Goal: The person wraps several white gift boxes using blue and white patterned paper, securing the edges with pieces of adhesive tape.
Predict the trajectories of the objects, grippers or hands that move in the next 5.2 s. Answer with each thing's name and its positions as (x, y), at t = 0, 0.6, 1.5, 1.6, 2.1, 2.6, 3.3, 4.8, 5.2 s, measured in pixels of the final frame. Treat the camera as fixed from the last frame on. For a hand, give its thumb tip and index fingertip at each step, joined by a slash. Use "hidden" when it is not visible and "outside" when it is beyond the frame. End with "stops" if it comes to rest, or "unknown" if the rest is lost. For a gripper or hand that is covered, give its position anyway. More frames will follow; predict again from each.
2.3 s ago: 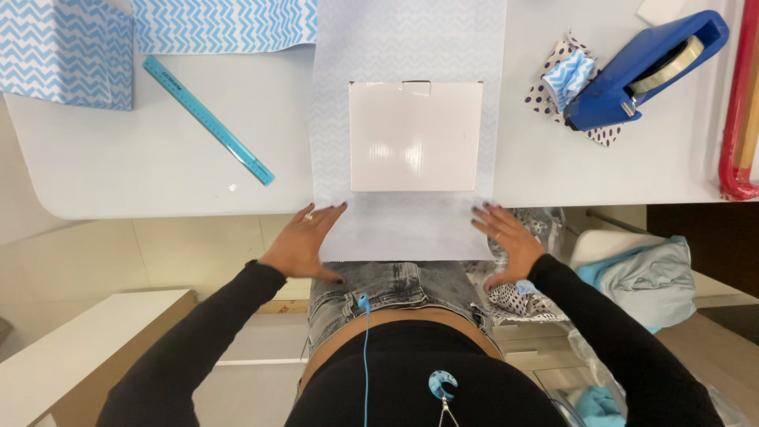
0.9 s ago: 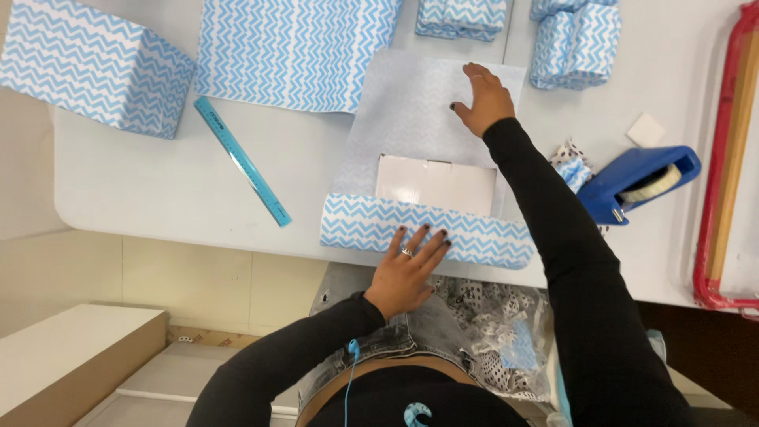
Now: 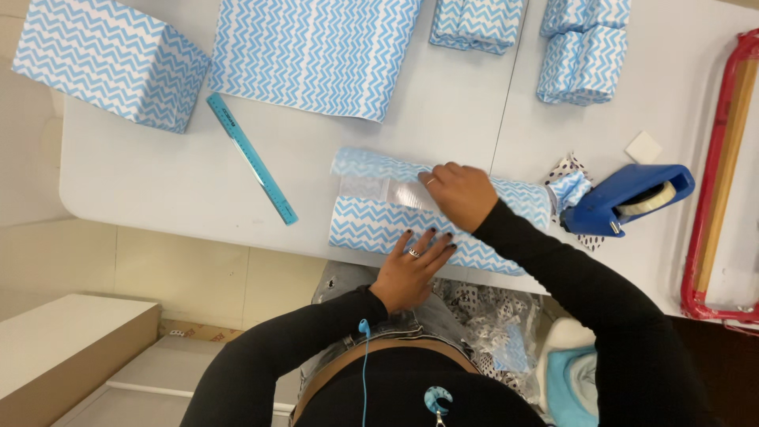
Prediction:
piece of clear tape: hidden hidden hidden hidden hidden hidden hidden (606, 232) (558, 212)
left hand: (425, 279)/(453, 246) (435, 275)/(447, 241) (450, 237)/(455, 222) (447, 235)/(456, 217) (447, 233)/(456, 225) (438, 227)/(454, 219) (439, 222)/(455, 221) (443, 220)/(461, 218) (441, 219)/(461, 217)
right hand: (430, 187)/(427, 180) (438, 218)/(434, 210) (518, 229)/(535, 210) (524, 228)/(542, 211) (533, 228)/(551, 222) (464, 226)/(468, 210) (477, 229)/(477, 222) (590, 239)/(592, 237) (550, 212)/(561, 217)

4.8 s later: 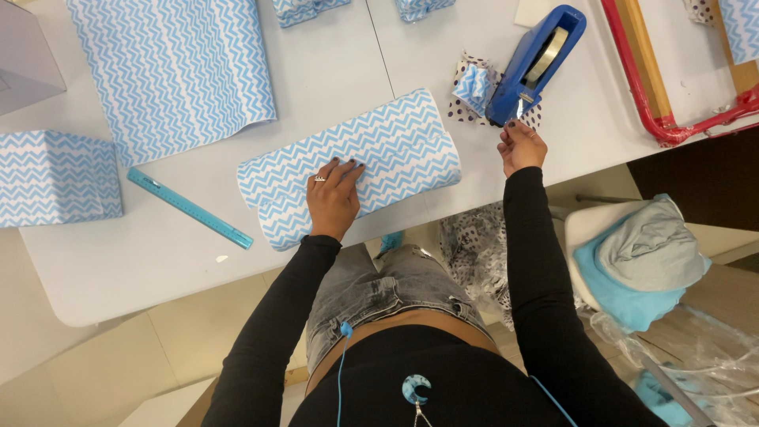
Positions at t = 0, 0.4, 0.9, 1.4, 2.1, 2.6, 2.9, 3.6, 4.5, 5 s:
blue and white zigzag wrapping paper: (351, 167) (348, 167) (342, 169) (338, 171) (339, 169) (339, 169) (338, 170) (338, 170) (359, 142) (357, 137)
piece of clear tape: (519, 111) (481, 118) (397, 136) (377, 147) (397, 146) (380, 144) (377, 146) (384, 155) (361, 107) (348, 79)
left hand: (350, 177)/(364, 167) (348, 177)/(363, 166) (344, 176)/(359, 157) (342, 179)/(362, 156) (345, 181)/(360, 162) (345, 181)/(362, 156) (342, 183)/(360, 153) (351, 181)/(372, 160) (333, 156)/(328, 144) (359, 177)/(333, 147)
right hand: (509, 126)/(511, 123) (473, 122)/(486, 121) (408, 135)/(394, 127) (389, 147)/(380, 151) (405, 146)/(399, 143) (388, 148)/(381, 141) (384, 149)/(378, 143) (398, 145)/(401, 138) (386, 150)/(412, 115) (372, 177)/(377, 142)

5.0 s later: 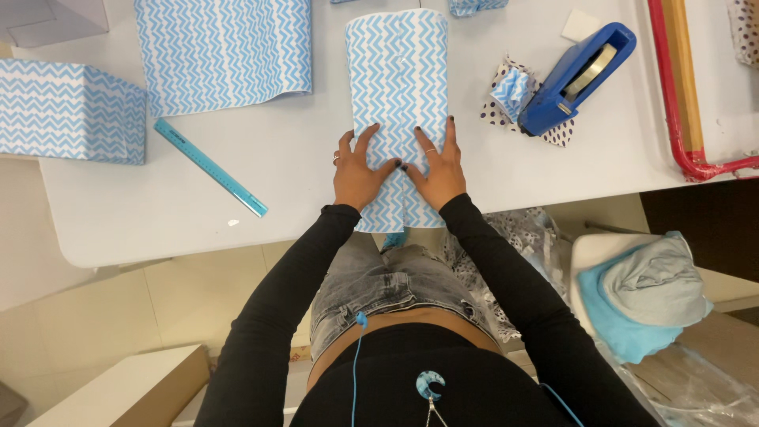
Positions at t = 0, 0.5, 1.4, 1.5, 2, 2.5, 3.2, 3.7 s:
piece of clear tape: hidden hidden (557, 125) (556, 124) (558, 136) (417, 156) (402, 172) (402, 170)
left hand: (395, 161)/(374, 127) (398, 163)/(374, 128) (398, 163)/(374, 128) (399, 164)/(375, 129) (397, 162)/(404, 140) (399, 167)/(393, 131) (397, 167)/(400, 150) (398, 158)/(400, 154)
right hand: (407, 163)/(418, 128) (493, 123)/(502, 111) (553, 132)/(547, 134) (552, 133)/(546, 133) (542, 129)/(563, 131) (421, 152)/(432, 150) (412, 171)/(414, 168) (407, 174)/(408, 170)

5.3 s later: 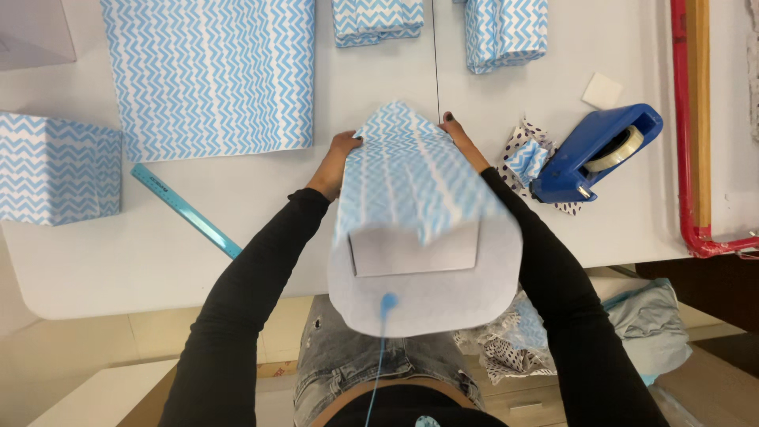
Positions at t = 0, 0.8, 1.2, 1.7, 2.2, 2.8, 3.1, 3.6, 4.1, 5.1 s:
white gift box: (413, 253) (409, 231) (406, 216) (391, 205) (396, 190) (395, 182) (398, 246) (396, 254) hidden hidden
blue and white zigzag wrapping paper: (417, 208) (396, 209) (417, 210) (398, 208) (385, 191) (386, 201) (389, 215) (390, 217) (386, 208) (384, 198)
left hand: (363, 137)/(357, 128) (325, 122)/(330, 106) (351, 159)/(351, 165) (343, 286)/(319, 185) (385, 264)/(386, 224) (361, 202)/(344, 143) (362, 192)/(381, 168) (358, 229)/(383, 206) (374, 257)/(373, 237) (413, 265)/(403, 213)
right hand: (443, 113)/(431, 122) (442, 98)/(408, 85) (429, 151)/(413, 133) (430, 267)/(440, 187) (419, 251)/(407, 224) (423, 189)/(420, 145) (416, 191)/(401, 169) (426, 225)/(401, 204) (427, 247)/(425, 235) (424, 211)/(400, 189)

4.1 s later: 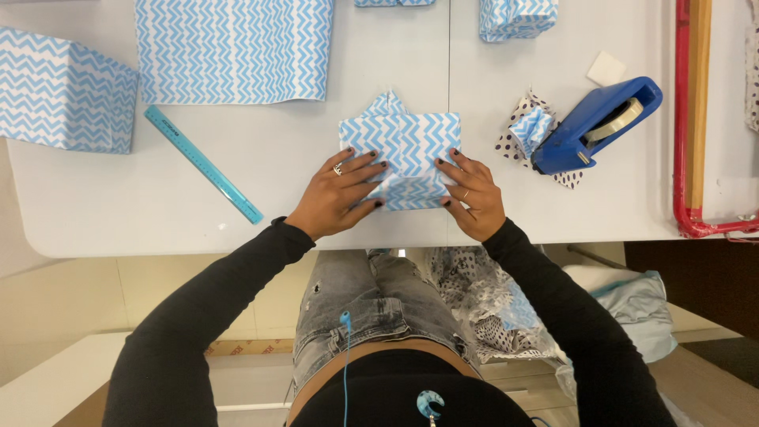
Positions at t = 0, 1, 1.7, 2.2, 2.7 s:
blue and white zigzag wrapping paper: (401, 158) (399, 148) stops
left hand: (386, 203)/(386, 185) (422, 217)/(417, 162) (417, 217)/(424, 157) stops
right hand: (438, 199)/(436, 190) (437, 165)/(415, 141) (592, 145)/(588, 151) (573, 166)/(569, 165) (560, 160)/(582, 168)

